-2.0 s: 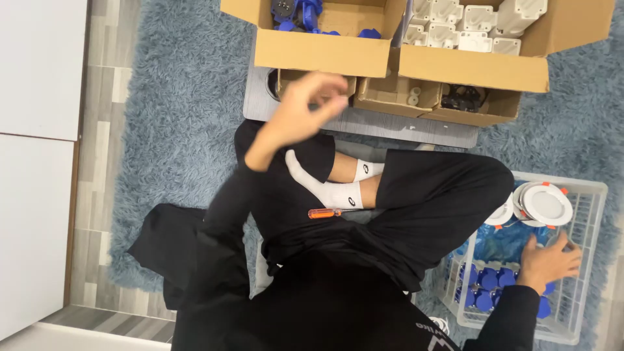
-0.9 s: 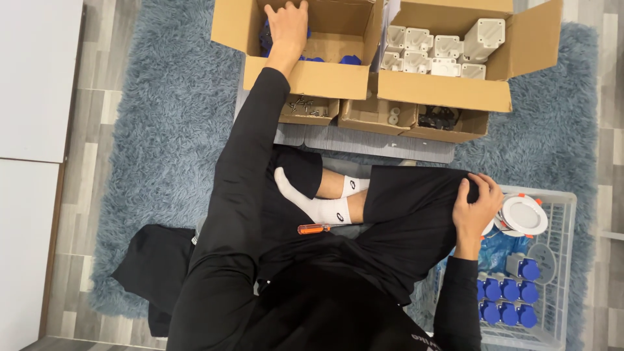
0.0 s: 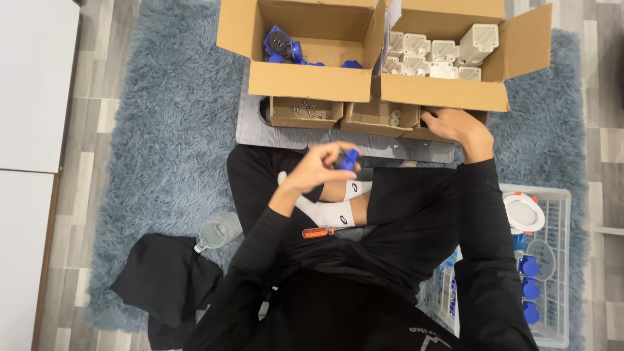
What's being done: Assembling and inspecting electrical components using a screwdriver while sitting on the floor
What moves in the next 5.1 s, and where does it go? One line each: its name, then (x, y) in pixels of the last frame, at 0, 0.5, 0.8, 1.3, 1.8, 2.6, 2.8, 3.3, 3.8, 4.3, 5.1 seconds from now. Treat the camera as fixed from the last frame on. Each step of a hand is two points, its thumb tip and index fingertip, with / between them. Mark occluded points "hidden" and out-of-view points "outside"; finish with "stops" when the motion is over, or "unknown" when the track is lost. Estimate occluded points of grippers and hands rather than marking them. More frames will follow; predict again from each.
blue socket insert with black terminal back: (348, 160) (354, 156) (353, 155) (352, 152) (354, 144) (354, 144) (354, 144) (354, 144) (355, 150) stops
black rubber gasket: hidden hidden hidden (437, 117) (445, 133) (371, 148) (371, 149) (365, 147) (358, 147) stops
left hand: (356, 178)/(327, 166) (360, 174)/(345, 157) (360, 170)/(352, 152) (362, 165)/(353, 148) (364, 161)/(355, 142) (361, 152)/(364, 152) (357, 150)/(360, 148) (356, 152)/(360, 150) (350, 151)/(352, 151) (349, 152)/(350, 151) (351, 153)/(351, 156)
right hand: (419, 114)/(427, 116) (426, 125)/(442, 117) (428, 131)/(441, 124) (437, 125)/(438, 117) (447, 140)/(452, 127) (378, 154)/(379, 151) (380, 152)/(380, 149) (373, 153)/(372, 150) (368, 153)/(366, 152) (366, 154)/(363, 152) (366, 157)/(365, 157)

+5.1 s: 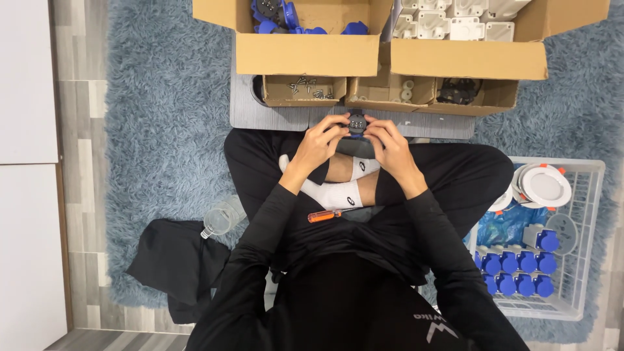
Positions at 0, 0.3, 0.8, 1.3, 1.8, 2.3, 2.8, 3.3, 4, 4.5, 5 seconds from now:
blue socket insert with black terminal back: (357, 125) (357, 123) (355, 120) (351, 117) (354, 123) (359, 138) (359, 146) (355, 144) (329, 135) (326, 131) (322, 129)
black rubber gasket: (357, 124) (357, 122) (356, 121) (352, 117) (356, 123) (360, 140) (360, 147) (357, 145) (332, 137) (330, 132) (327, 130)
white plastic socket housing: (507, 6) (507, 6) (507, 6) (507, 6) (507, 6) (507, 6) (507, 6) (507, 6) outside outside (415, 97)
left hand: (348, 128)/(348, 131) (347, 130)/(349, 132) (354, 136)/(344, 129) (351, 134)/(340, 108) (353, 139)/(347, 111) (360, 150)/(356, 127) (351, 143)/(353, 137) (342, 145)/(348, 121) (327, 144)/(325, 115) (323, 142)/(319, 112) (321, 137)/(314, 108)
right hand: (366, 130)/(365, 131) (365, 132)/(364, 131) (366, 130)/(365, 131) (361, 132)/(359, 131) (373, 126)/(372, 117) (370, 132)/(371, 127) (372, 140)/(374, 136) (372, 132)/(370, 125) (487, 13)/outside (506, 3)/(517, 0) (408, 118)/(424, 103)

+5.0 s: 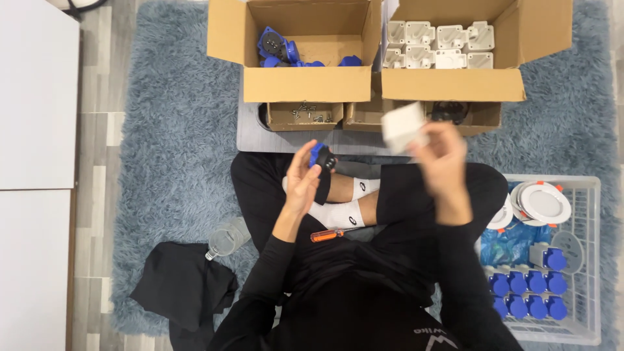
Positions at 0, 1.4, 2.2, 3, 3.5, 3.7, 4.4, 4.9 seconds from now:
blue socket insert with black terminal back: (322, 158) (326, 183) (333, 192) (333, 192) (333, 191) (333, 191) (329, 186) (323, 181)
white plastic socket housing: (405, 127) (334, 171) (341, 184) (341, 183) (342, 183) (342, 184) (339, 179) (333, 173)
small white threaded plug: hidden hidden hidden hidden hidden hidden (380, 139) (348, 180)
left hand: (320, 166)/(313, 139) (338, 179)/(334, 158) (347, 192)/(347, 175) (347, 193)/(346, 175) (346, 191)/(345, 173) (345, 189)/(344, 172) (338, 181)/(339, 166) (332, 173)/(332, 161)
right hand: (402, 144)/(416, 130) (342, 191)/(344, 161) (364, 111)/(369, 120) (363, 115)/(372, 130) (354, 117)/(368, 120) (356, 123)/(363, 120) (384, 147)/(377, 137) (349, 190)/(346, 178)

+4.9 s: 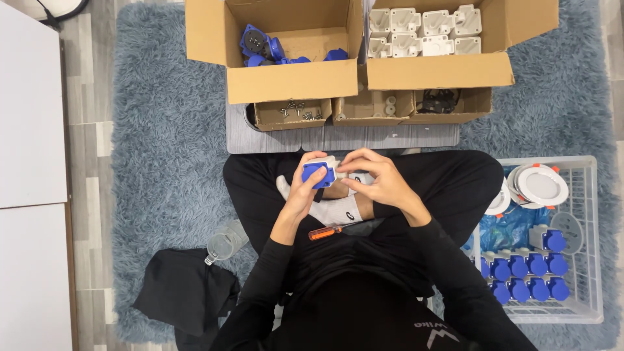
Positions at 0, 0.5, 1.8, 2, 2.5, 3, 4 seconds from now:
blue socket insert with black terminal back: (316, 175) (317, 176) (350, 211) (349, 214) (342, 159) (350, 146) (347, 114)
white plastic socket housing: (325, 166) (326, 167) (356, 196) (356, 201) (348, 160) (346, 149) (346, 123)
small white threaded plug: (340, 173) (341, 172) hidden hidden (360, 153) hidden hidden
orange-handled screwdriver: (330, 231) (330, 231) (330, 231) (330, 231) (330, 231) (315, 235) (324, 232)
left hand: (324, 166)/(324, 154) (327, 169)/(324, 154) (353, 211)/(363, 195) (348, 216)/(362, 202) (361, 178)/(347, 143) (363, 158)/(342, 131) (336, 161)/(331, 147)
right hand: (342, 182)/(339, 171) (347, 176)/(342, 168) (360, 170)/(349, 187) (359, 177)/(355, 192) (322, 221)/(339, 222) (312, 229)/(319, 225) (324, 235)/(327, 222)

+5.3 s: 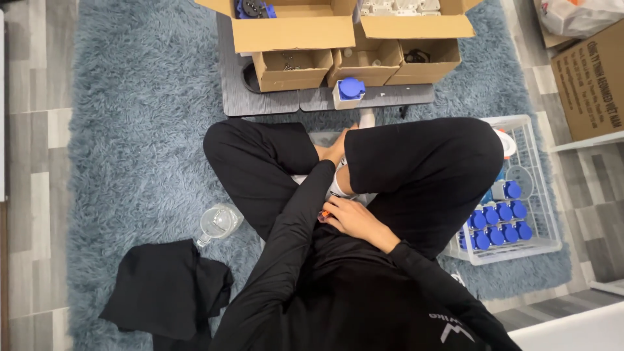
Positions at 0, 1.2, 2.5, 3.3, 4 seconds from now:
orange-handled screwdriver: (325, 214) (338, 228) (400, 150) (360, 73) (415, 72)
left hand: (361, 150)/(353, 144) (400, 209)/(395, 189) (365, 227)/(355, 209) (370, 192)/(368, 188) (301, 81)/(293, 59)
right hand: (323, 220)/(327, 211) (328, 228)/(325, 220) (386, 164)/(384, 151) (351, 90)/(369, 73) (405, 83)/(427, 68)

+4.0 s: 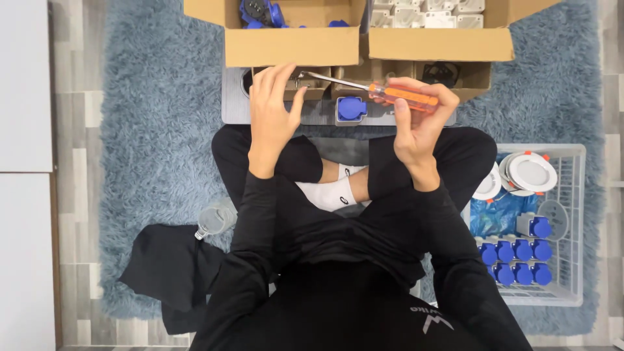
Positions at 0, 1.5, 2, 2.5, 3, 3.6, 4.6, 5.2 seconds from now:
orange-handled screwdriver: (385, 93) (408, 98) (436, 68) (399, 56) (380, 43) (376, 41) (377, 46) (374, 46)
small metal screw: (301, 75) (314, 99) (341, 110) (359, 91) (348, 96) hidden hidden hidden
left hand: (305, 86)/(298, 66) (315, 100)/(316, 97) (352, 122)/(348, 95) (363, 118)/(352, 95) (356, 114)/(348, 99) stops
right hand: (399, 99)/(421, 87) (431, 97)/(455, 77) (451, 59)/(503, 28) (419, 40)/(428, 32) (386, 51)/outside (353, 42)/outside (386, 60)/outside (368, 52)/outside

